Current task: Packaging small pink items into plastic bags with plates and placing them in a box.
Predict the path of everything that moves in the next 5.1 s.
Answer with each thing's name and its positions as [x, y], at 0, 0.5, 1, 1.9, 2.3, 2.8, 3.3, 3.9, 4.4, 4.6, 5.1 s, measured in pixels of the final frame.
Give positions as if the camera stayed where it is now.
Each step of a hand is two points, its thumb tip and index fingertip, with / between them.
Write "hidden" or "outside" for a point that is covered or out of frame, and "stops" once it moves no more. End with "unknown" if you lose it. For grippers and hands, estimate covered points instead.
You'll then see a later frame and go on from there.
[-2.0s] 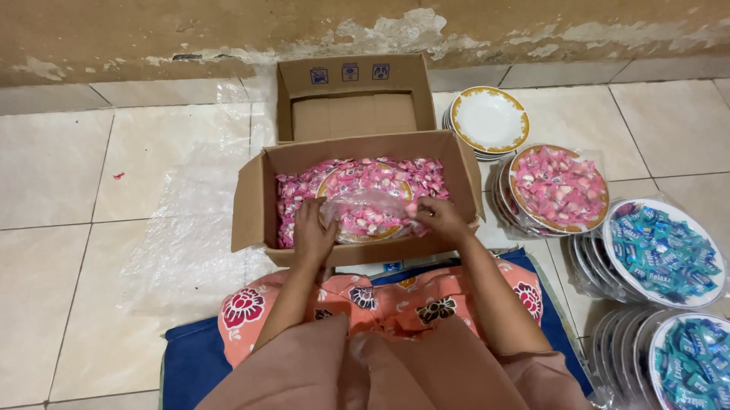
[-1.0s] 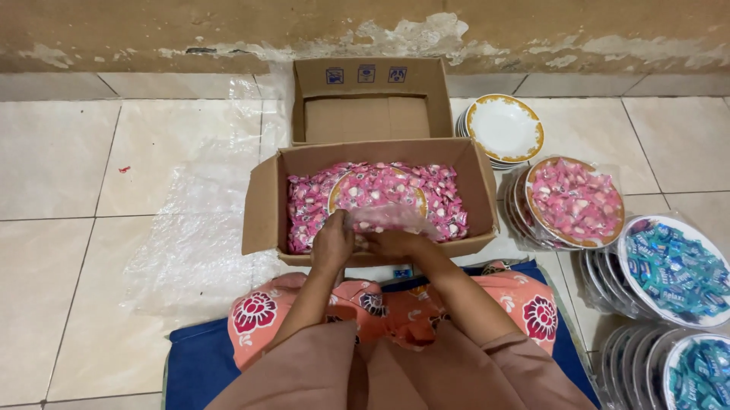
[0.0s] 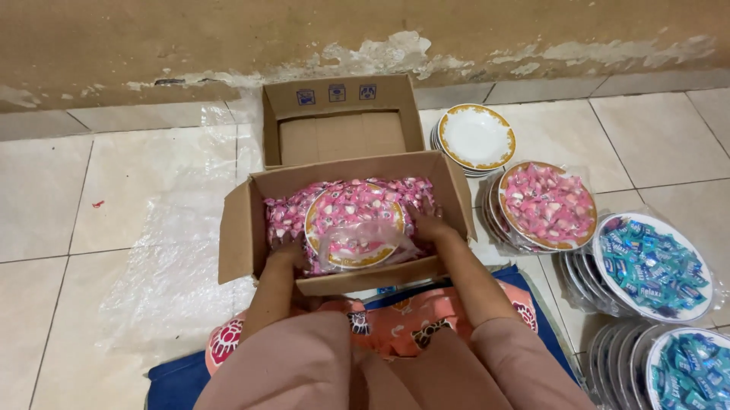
left hand: [310, 271]/[301, 232] [304, 257]/[303, 239] [308, 244]/[298, 227] [364, 246]/[359, 215] [355, 248]/[355, 218] [315, 249]/[312, 243] [322, 260]/[307, 244] [304, 277]/[303, 263] [296, 249]/[294, 238] [298, 243]/[298, 232] [292, 232]/[291, 223]
right hand: [409, 238]/[406, 206] [423, 233]/[415, 223] [417, 223]/[419, 216] [431, 216]/[433, 211] [430, 220]/[432, 215] [376, 249]/[376, 238] [407, 215]/[404, 206] [422, 234]/[417, 224] [424, 224]/[420, 196] [421, 223]/[422, 204] [425, 213]/[428, 202]

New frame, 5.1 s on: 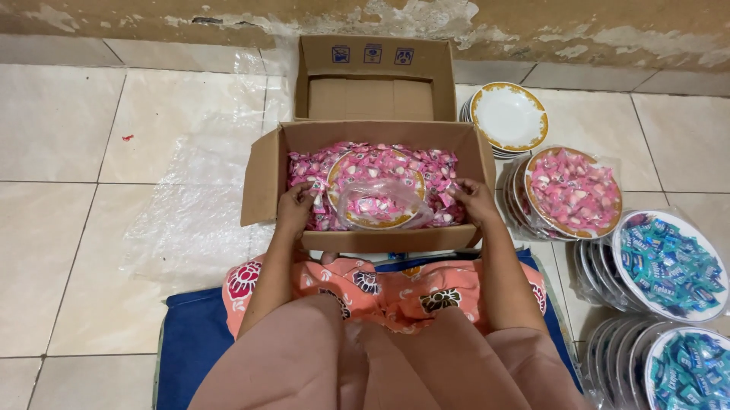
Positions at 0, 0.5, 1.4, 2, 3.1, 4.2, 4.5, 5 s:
left hand: [314, 191]/[313, 183] [314, 195]/[314, 185] [323, 196]/[323, 183] [380, 210]/[392, 202] [314, 221]/[317, 220] [353, 204]/[364, 193] [373, 224]/[386, 205] [359, 209]/[370, 194]
right hand: [447, 190]/[450, 180] [443, 188]/[446, 170] [445, 188]/[440, 174] [455, 197]/[449, 186] [442, 220]/[439, 216] [448, 195]/[449, 186] [451, 192]/[452, 185] [406, 218]/[402, 209]

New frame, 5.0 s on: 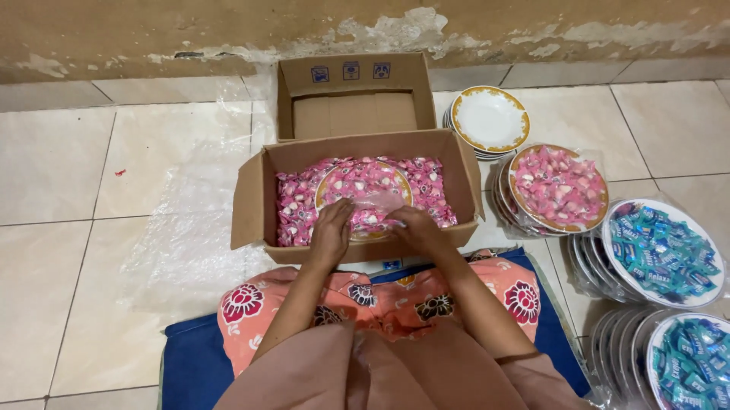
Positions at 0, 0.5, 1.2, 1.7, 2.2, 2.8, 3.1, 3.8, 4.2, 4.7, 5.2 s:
left hand: [346, 223]/[355, 207] [343, 236]/[355, 218] [341, 237]/[353, 216] [342, 235]/[349, 209] [307, 224]/[300, 201] [304, 237]/[310, 227] [302, 221]/[305, 209] stops
right hand: [393, 228]/[388, 220] [356, 240]/[362, 219] [349, 241]/[352, 225] [359, 244]/[356, 226] [433, 195]/[430, 172] [429, 208]/[427, 203] [431, 197]/[432, 186] [435, 201]/[431, 185] [397, 224]/[389, 208] [423, 196]/[420, 185] [420, 233]/[424, 228]

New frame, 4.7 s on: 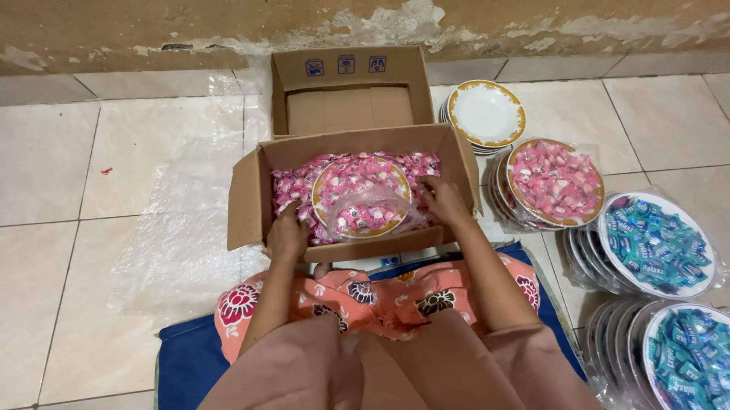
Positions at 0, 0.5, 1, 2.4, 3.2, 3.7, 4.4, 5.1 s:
clear plastic bag: [365, 205] [365, 205] [365, 205] [363, 205] [367, 206] [366, 207] [364, 213] [370, 221]
left hand: [302, 224]/[298, 206] [302, 221]/[299, 209] [356, 222]/[356, 204] [331, 238]/[328, 217] [328, 234]/[329, 220] [323, 231]/[313, 222] [326, 256]/[324, 247] [329, 273]/[327, 259]
right hand: [421, 190]/[418, 179] [418, 227]/[421, 222] [421, 215]/[422, 210] [371, 230]/[361, 216] [409, 225]/[410, 211] [420, 208]/[426, 208] [421, 204]/[417, 195] [441, 246]/[440, 236]

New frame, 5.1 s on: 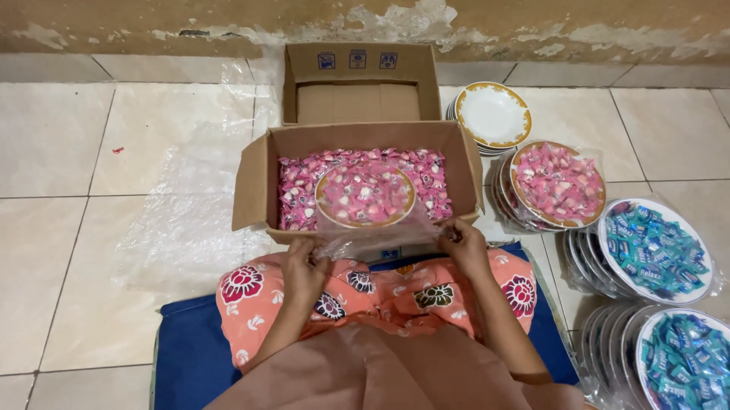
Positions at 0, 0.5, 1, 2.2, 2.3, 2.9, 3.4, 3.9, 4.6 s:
gold-rimmed plate of pink candies: [365, 194] [366, 194] [366, 194] [370, 190] [371, 192] [353, 180] [376, 229] [384, 238] [401, 239]
clear plastic bag: [372, 212] [373, 213] [376, 221] [384, 229] [385, 236] [367, 227] [371, 252] [377, 258] [399, 239]
left hand: [330, 258]/[329, 245] [316, 264]/[318, 259] [318, 280]/[324, 266] [314, 187]/[328, 191] [321, 185]/[326, 193] [302, 193]/[301, 184] [314, 218]/[332, 219] [320, 228]/[336, 229] [297, 259]/[340, 247]
right hand: [441, 240]/[440, 230] [448, 251]/[448, 240] [456, 257]/[455, 241] [418, 197]/[418, 188] [420, 196]/[421, 184] [434, 267]/[434, 261] [427, 229]/[413, 221] [445, 234]/[447, 227] [464, 254]/[454, 237]

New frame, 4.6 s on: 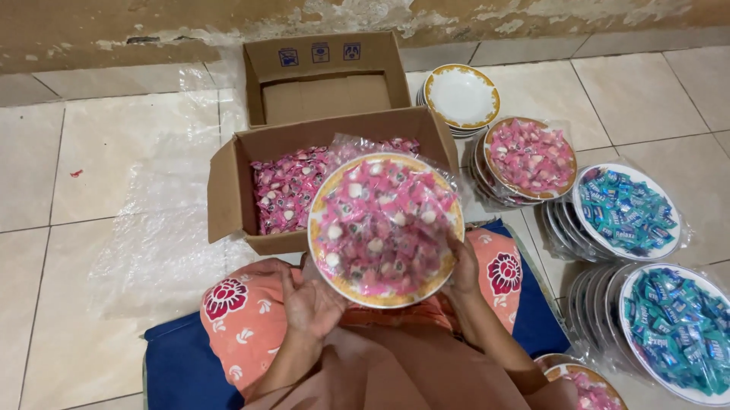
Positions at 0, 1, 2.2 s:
gold-rimmed plate of pink candies: [386, 230] [365, 272] outside
clear plastic bag: [383, 230] [366, 269] outside
left hand: [282, 263]/[325, 245] [294, 296]/[313, 263] [342, 192]/[323, 172]
right hand: [448, 237]/[437, 221] [430, 299]/[413, 279] outside

